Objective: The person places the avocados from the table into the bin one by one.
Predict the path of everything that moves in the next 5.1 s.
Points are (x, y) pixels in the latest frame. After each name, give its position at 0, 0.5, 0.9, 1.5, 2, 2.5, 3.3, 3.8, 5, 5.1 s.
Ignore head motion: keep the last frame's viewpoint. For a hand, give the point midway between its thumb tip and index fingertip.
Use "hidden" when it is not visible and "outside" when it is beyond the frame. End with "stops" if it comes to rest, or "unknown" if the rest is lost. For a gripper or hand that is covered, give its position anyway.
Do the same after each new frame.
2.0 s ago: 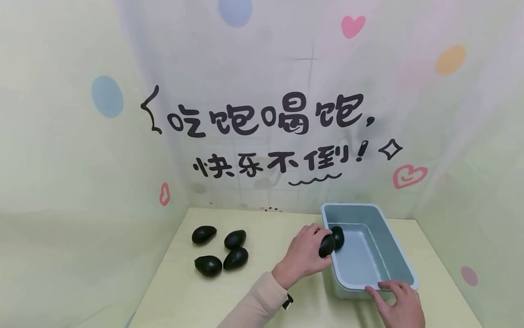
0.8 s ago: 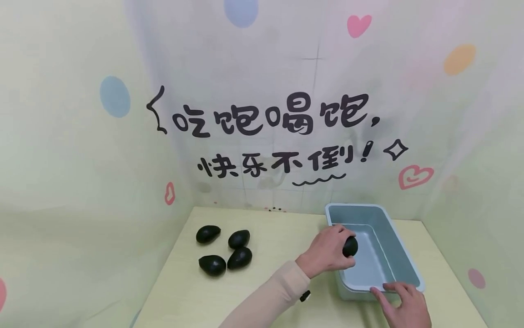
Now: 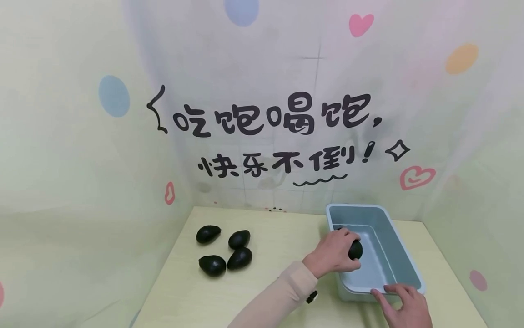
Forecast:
dark green avocado: (354, 251) (361, 254) (364, 280) stops
left hand: (350, 249) (359, 249) (357, 247) (354, 247) (353, 247) (342, 248) (338, 256) (327, 261) (301, 275) (299, 276)

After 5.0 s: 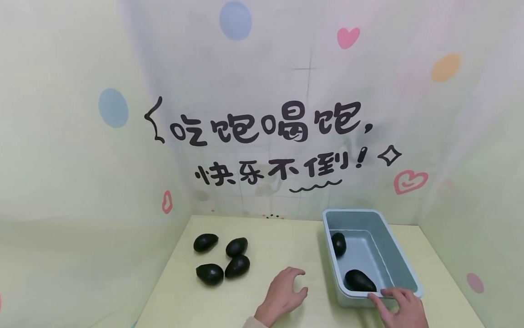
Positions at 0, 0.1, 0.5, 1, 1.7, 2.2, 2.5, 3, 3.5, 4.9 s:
left hand: (298, 281) (297, 282) (288, 286) (278, 288) (259, 282) (244, 272) (241, 270) (237, 267) (236, 263) (238, 261)

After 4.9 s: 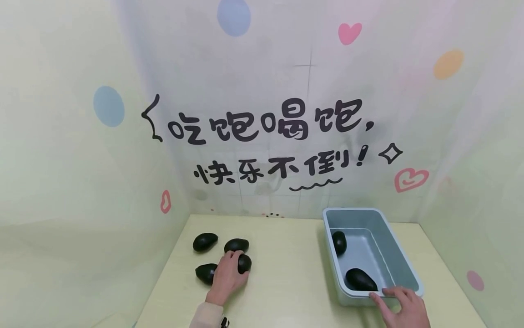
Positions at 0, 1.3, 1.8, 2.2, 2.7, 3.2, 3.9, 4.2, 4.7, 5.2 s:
dark green avocado: (241, 264) (245, 258) (248, 250) (248, 248) (251, 246) (257, 243) (264, 240) (268, 237) (274, 235) (281, 234)
left hand: (237, 261) (241, 254) (245, 246) (245, 245) (248, 243) (255, 240) (261, 236) (264, 233) (271, 231) (277, 230)

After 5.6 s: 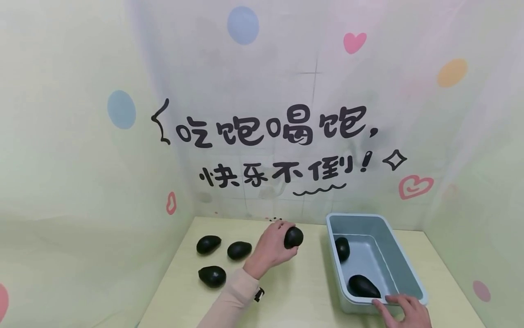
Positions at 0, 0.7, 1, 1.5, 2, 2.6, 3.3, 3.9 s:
dark green avocado: (292, 239) (301, 243) (305, 243) (313, 245) (321, 244) (328, 245) (342, 251) (349, 258)
left hand: (288, 236) (296, 240) (301, 241) (309, 243) (316, 241) (324, 243) (338, 249) (345, 255)

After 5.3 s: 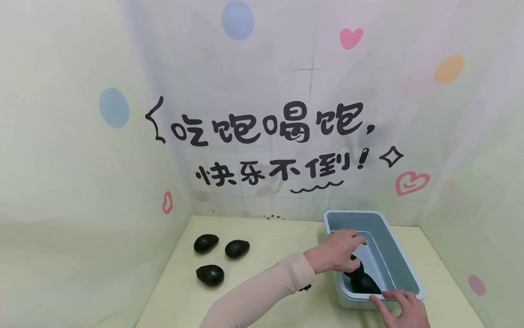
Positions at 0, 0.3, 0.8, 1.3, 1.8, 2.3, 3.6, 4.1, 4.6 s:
left hand: (354, 251) (349, 249) (339, 247) (327, 247) (315, 245) (303, 247) (261, 235) (252, 238) (241, 241)

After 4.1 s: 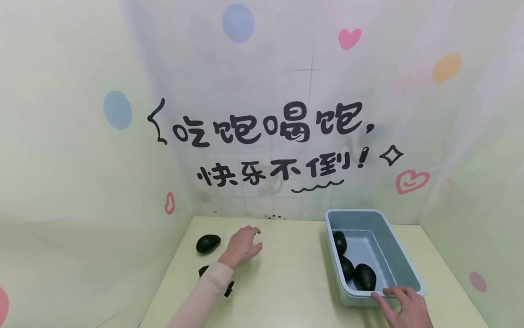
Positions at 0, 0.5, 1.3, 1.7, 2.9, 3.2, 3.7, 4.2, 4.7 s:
dark green avocado: (239, 248) (239, 248) (241, 247) (241, 246) (241, 247) (242, 245) (244, 244) (251, 239) (258, 237)
left hand: (253, 238) (243, 241) (241, 243) (239, 244) (238, 246) (239, 245) (241, 242) (247, 238) (254, 235)

